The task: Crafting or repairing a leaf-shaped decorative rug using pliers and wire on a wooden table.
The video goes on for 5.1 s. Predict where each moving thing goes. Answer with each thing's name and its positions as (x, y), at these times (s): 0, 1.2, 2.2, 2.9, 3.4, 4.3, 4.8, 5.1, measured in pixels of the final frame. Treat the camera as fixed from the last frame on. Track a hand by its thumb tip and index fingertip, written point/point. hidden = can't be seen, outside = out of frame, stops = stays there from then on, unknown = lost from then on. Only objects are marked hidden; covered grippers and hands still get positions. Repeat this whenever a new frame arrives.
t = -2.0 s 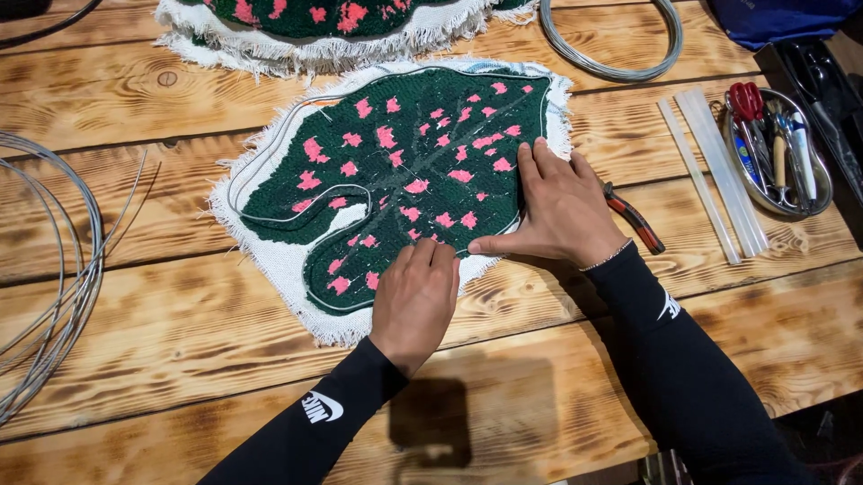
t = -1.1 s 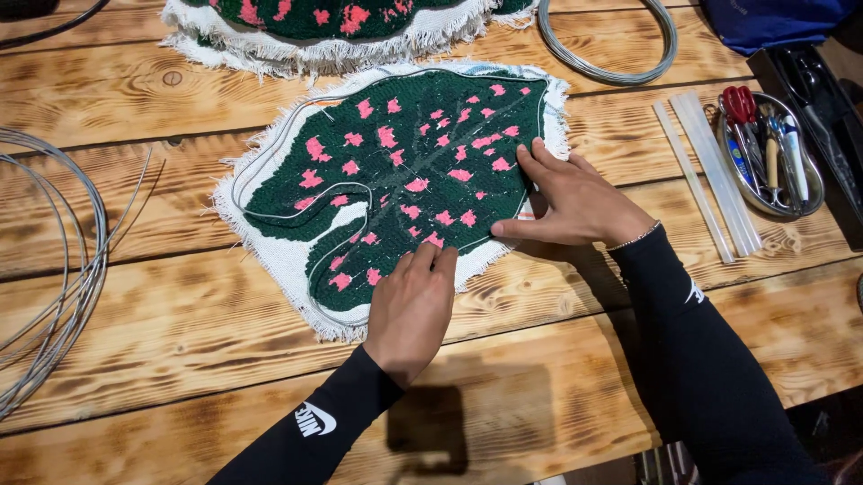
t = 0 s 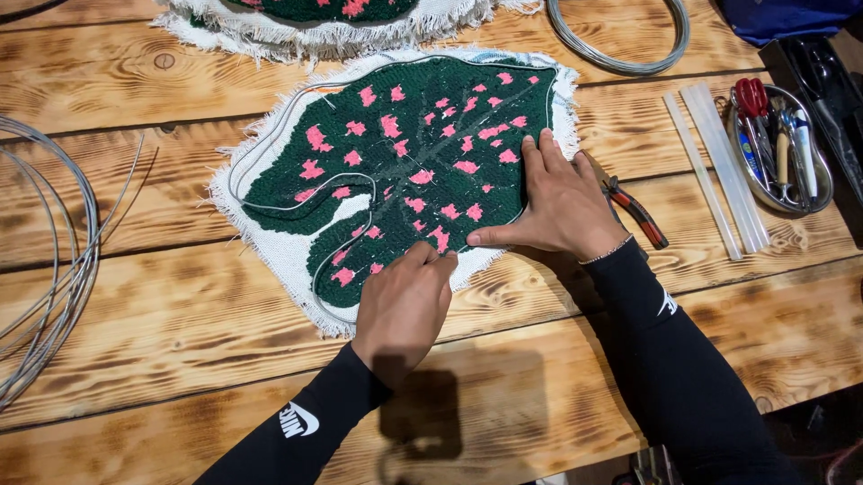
left hand: (445, 280)/(449, 263) (425, 271)/(416, 283) (400, 280)/(365, 282) (382, 266)/(348, 256) (421, 264)/(421, 255) (444, 254)/(438, 248) (444, 257)/(434, 249) (437, 257)/(425, 251)

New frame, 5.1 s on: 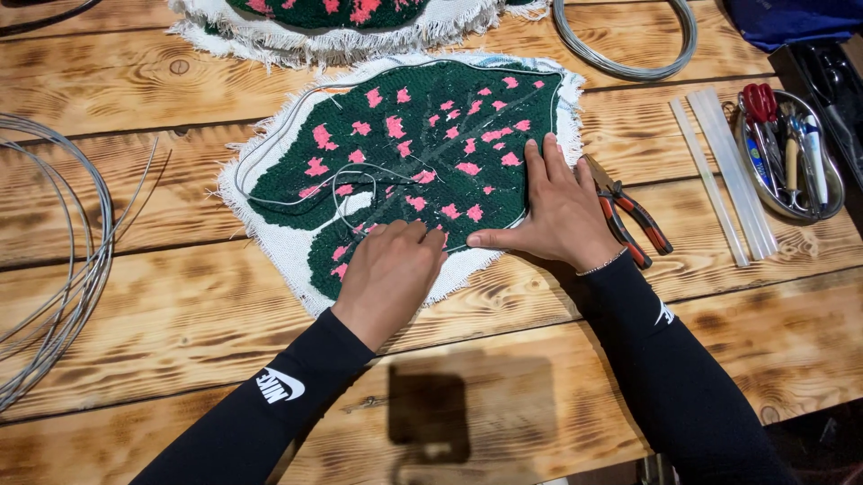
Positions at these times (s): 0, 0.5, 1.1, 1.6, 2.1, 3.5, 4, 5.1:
red and black pliers: (623, 209) (623, 209) (623, 209) (623, 209) (623, 209) (623, 209) (623, 209) (558, 75)
left hand: (443, 255)/(432, 249) (433, 255)/(399, 167) (428, 252)/(396, 174) (428, 252)/(391, 172) (429, 255)/(393, 178) (412, 262)/(398, 202) (426, 270)/(427, 255) (425, 267)/(426, 247)
right hand: (476, 252)/(539, 143) (478, 250)/(540, 142) (478, 251)/(544, 141) (491, 242)/(544, 144) (500, 235)/(543, 140) (555, 187)/(569, 143) (522, 208)/(531, 161) (541, 94)/(557, 60)

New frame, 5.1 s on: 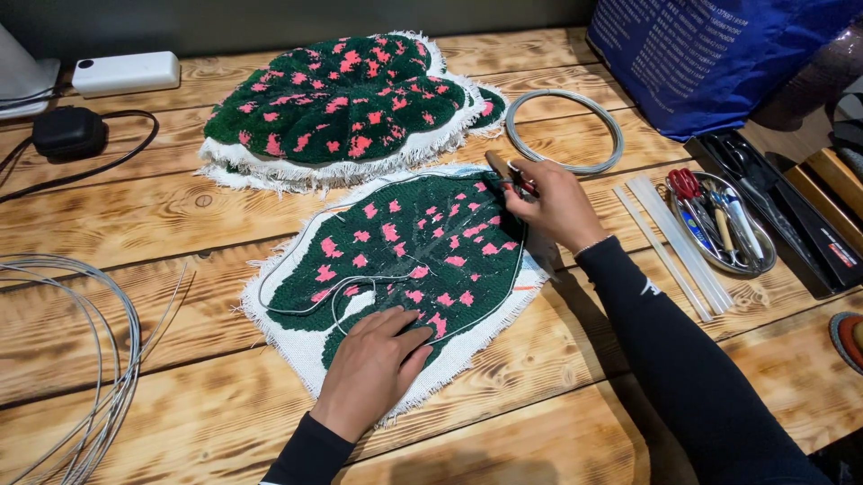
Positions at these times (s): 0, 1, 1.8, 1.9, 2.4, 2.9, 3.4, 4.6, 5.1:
red and black pliers: (516, 181) (508, 200) stops
left hand: (427, 352)/(426, 333) (427, 349)/(426, 333) (423, 348)/(418, 341) (423, 348)/(414, 343) (424, 345)/(407, 348) (422, 344)/(402, 354) (425, 354)/(407, 363) (426, 364)/(412, 370) (427, 374)/(416, 380)
right hand: (506, 193)/(514, 166) (516, 288)/(514, 273) (462, 337)/(467, 325) (457, 340)/(462, 329) (449, 339)/(459, 326) (445, 335)/(461, 324) (452, 341)/(458, 323) (435, 350)/(445, 337) (435, 352)/(451, 337)

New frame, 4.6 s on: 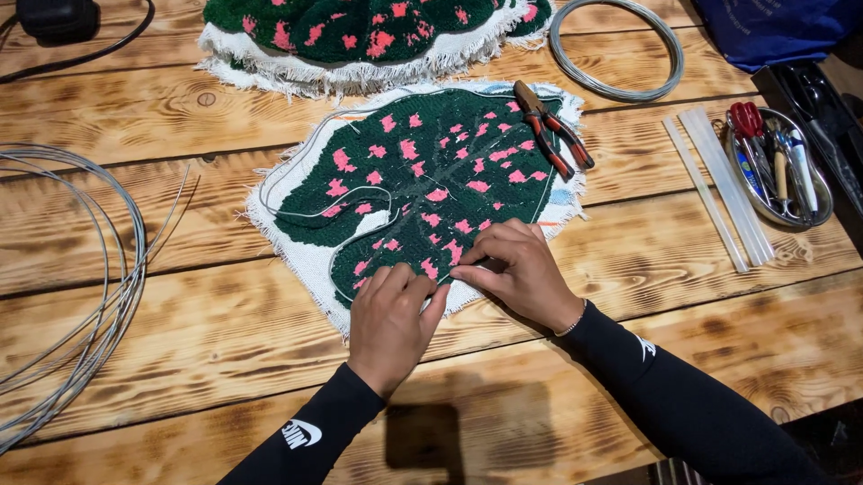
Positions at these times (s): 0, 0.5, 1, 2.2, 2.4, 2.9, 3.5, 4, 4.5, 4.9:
bent leaf-shaped wire outline: (411, 195) (410, 196) (408, 199) (403, 196) (405, 193) (405, 189) (406, 184) (406, 179) (409, 173) (407, 190)
left hand: (446, 291)/(432, 296) (447, 301)/(435, 306) (439, 299)/(434, 299) (429, 302)/(428, 295) (429, 300)/(427, 296) (429, 292)/(421, 287) (426, 283)/(411, 289) (425, 275)/(406, 283) (418, 264)/(405, 265) (429, 288)/(415, 291)
right hand: (456, 279)/(468, 266) (456, 281)/(474, 267) (459, 289)/(458, 263) (446, 291)/(447, 282) (447, 291)/(447, 282) (478, 269)/(484, 254) (490, 255)/(503, 242) (486, 251)/(507, 235) (482, 248)/(507, 232) (472, 263)/(493, 247)

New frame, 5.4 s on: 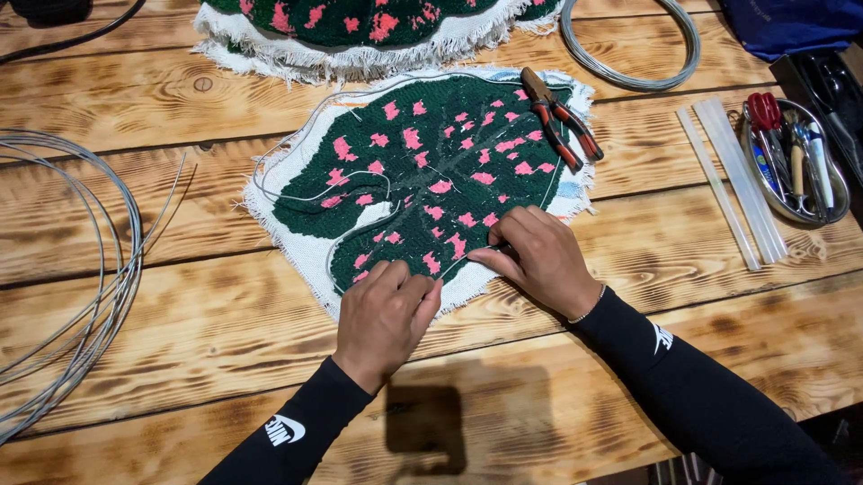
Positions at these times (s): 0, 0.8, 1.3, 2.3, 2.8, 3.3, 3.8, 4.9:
left hand: (439, 288)/(423, 298) (438, 295)/(437, 282) (436, 297)/(433, 285) (401, 311)/(391, 298) (357, 312)/(345, 267) (338, 298)/(329, 245) (336, 301)/(331, 247) (336, 300)/(319, 242)
right hand: (471, 260)/(498, 242) (547, 244)/(557, 221) (478, 281)/(478, 251) (441, 300)/(445, 270) (438, 293)/(446, 270) (438, 302)/(447, 268) (444, 320)/(452, 271) (435, 338)/(437, 275)

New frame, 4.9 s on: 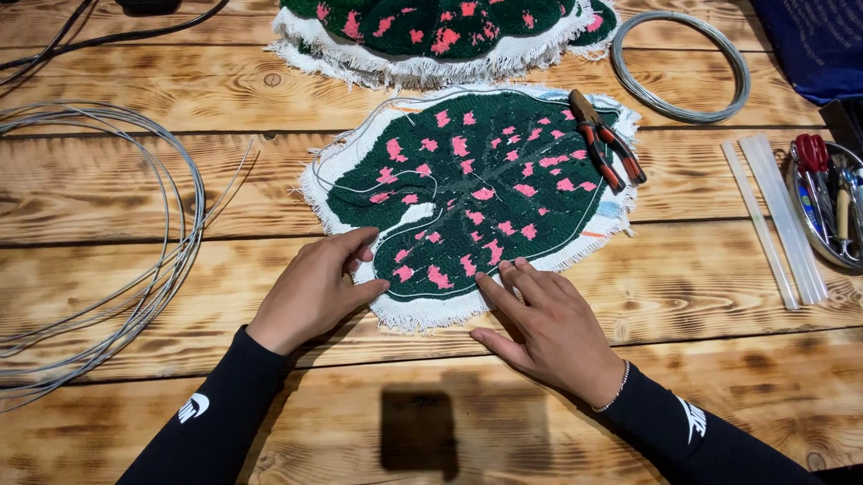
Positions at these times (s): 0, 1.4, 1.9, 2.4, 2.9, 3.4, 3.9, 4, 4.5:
left hand: (385, 288)/(374, 232) (386, 264)/(391, 247) (410, 298)/(364, 238) (408, 296)/(365, 238) (441, 288)/(404, 251) (466, 283)/(402, 237) (465, 284)/(398, 239) (465, 284)/(399, 245) (465, 284)/(412, 269)
right hand: (477, 334)/(484, 274) (454, 346)/(452, 275) (454, 345)/(453, 275) (455, 345)/(452, 275) (459, 345)/(466, 267) (496, 307)/(505, 261) (446, 251)/(438, 237) (446, 248)/(442, 237) (439, 243)/(425, 221)

